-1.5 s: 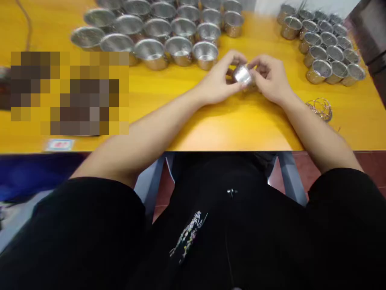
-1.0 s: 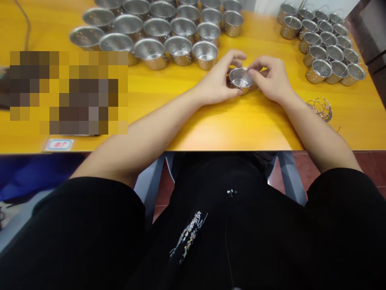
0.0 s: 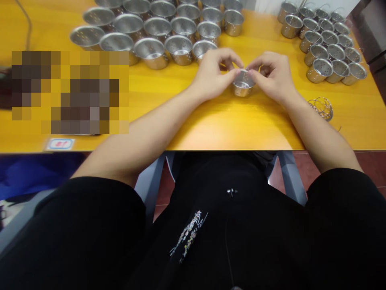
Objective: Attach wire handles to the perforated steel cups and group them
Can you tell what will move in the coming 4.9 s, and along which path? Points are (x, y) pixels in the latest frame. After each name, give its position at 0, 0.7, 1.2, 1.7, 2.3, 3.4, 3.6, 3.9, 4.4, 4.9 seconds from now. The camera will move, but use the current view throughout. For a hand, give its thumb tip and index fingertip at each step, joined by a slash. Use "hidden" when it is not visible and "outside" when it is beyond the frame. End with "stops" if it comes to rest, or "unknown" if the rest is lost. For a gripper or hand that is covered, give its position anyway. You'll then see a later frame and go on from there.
perforated steel cup with wire handle: (243, 83) (245, 81) (273, 61) (280, 51) (293, 40) stops
left hand: (245, 74)/(242, 70) (249, 71)/(246, 63) (249, 74)/(244, 70) (244, 83)/(244, 77) (246, 85)/(244, 80) (240, 97)/(245, 92) stops
right hand: (246, 75)/(246, 76) (253, 71)/(249, 71) (282, 55)/(286, 45) (268, 57)/(272, 59) (276, 71)/(275, 61) (272, 63)/(280, 54) (273, 63)/(278, 56) (270, 64)/(273, 58) (238, 79)/(238, 66) (243, 74)/(242, 64)

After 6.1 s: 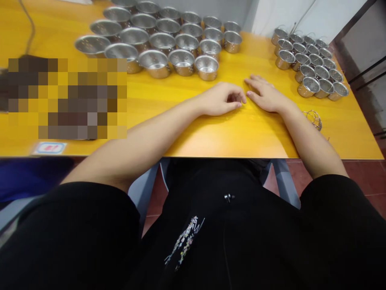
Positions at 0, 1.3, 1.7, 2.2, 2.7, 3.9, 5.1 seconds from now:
perforated steel cup: (232, 42) (238, 52) (243, 88) (242, 87) (242, 90) (235, 95) (233, 93)
thin curved wire handle: hidden hidden hidden (292, 109) (281, 105) (260, 104) (248, 97)
left hand: (238, 109)/(243, 105) (243, 102)/(250, 81) (250, 112)/(251, 71) (243, 109)/(247, 69) (243, 113)/(248, 72) (235, 115)/(238, 82) (231, 111)/(241, 79)
right hand: (241, 94)/(240, 80) (238, 56)/(239, 62) (250, 104)/(253, 101) (292, 101)/(296, 95) (281, 108)/(282, 99) (253, 99)/(261, 87) (251, 89)/(258, 85)

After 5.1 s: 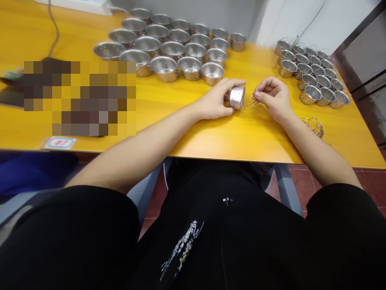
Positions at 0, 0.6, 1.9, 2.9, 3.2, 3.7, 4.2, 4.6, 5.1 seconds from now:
left hand: (234, 115)/(244, 85) (234, 115)/(245, 87) (240, 115)/(247, 86) (249, 108)/(245, 85) (249, 102)/(245, 87) (251, 107)/(245, 90) (251, 106)/(246, 93) stops
right hand: (254, 94)/(261, 91) (255, 94)/(261, 91) (250, 100)/(249, 105) (249, 103)/(248, 110) (246, 106)/(245, 111) (245, 115)/(242, 117) (243, 116)/(242, 117) stops

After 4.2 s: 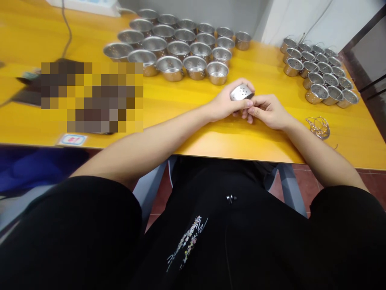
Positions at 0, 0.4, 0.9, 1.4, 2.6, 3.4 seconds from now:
left hand: (255, 104)/(251, 91) (255, 104)/(251, 92) (256, 104)/(251, 93) (257, 103)/(252, 93) (264, 102)/(255, 94) (262, 105)/(254, 91)

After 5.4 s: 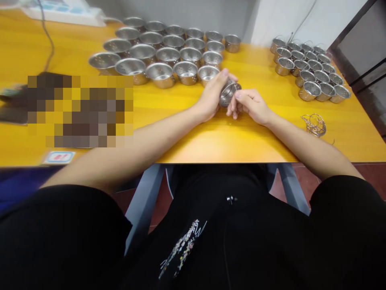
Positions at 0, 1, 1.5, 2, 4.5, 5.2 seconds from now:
perforated steel cup: (229, 94) (226, 86) (227, 87) (227, 88) hidden (223, 87)
thin curved wire handle: (230, 118) hidden hidden hidden (256, 72) (249, 80)
left hand: (226, 64)/(236, 85) (244, 88)/(231, 79) (243, 85)/(234, 79) (243, 97)/(235, 80) unknown
right hand: (234, 88)/(234, 109) (233, 99)/(231, 115) (227, 97)/(232, 113) (231, 101)/(231, 109) (249, 66)/(242, 81) (255, 64)/(240, 96)

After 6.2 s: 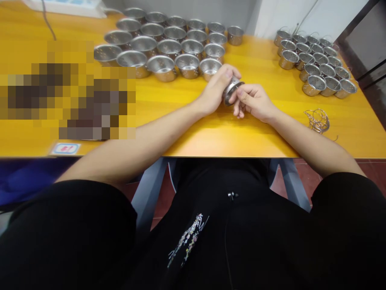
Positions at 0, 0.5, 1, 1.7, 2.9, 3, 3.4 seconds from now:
perforated steel cup: (232, 91) (233, 91) (232, 92) (234, 95) (231, 99) stops
left hand: (232, 68)/(246, 82) (232, 66)/(239, 81) (236, 58)/(233, 81) (239, 78)/(238, 84) (239, 116)/(236, 97) (239, 116)/(236, 97) (242, 117)/(235, 98)
right hand: (226, 84)/(232, 102) (226, 85)/(232, 101) (228, 82)/(234, 94) (224, 80)/(232, 91) (226, 91)/(229, 94) (226, 93)/(230, 95) (224, 92)/(236, 98)

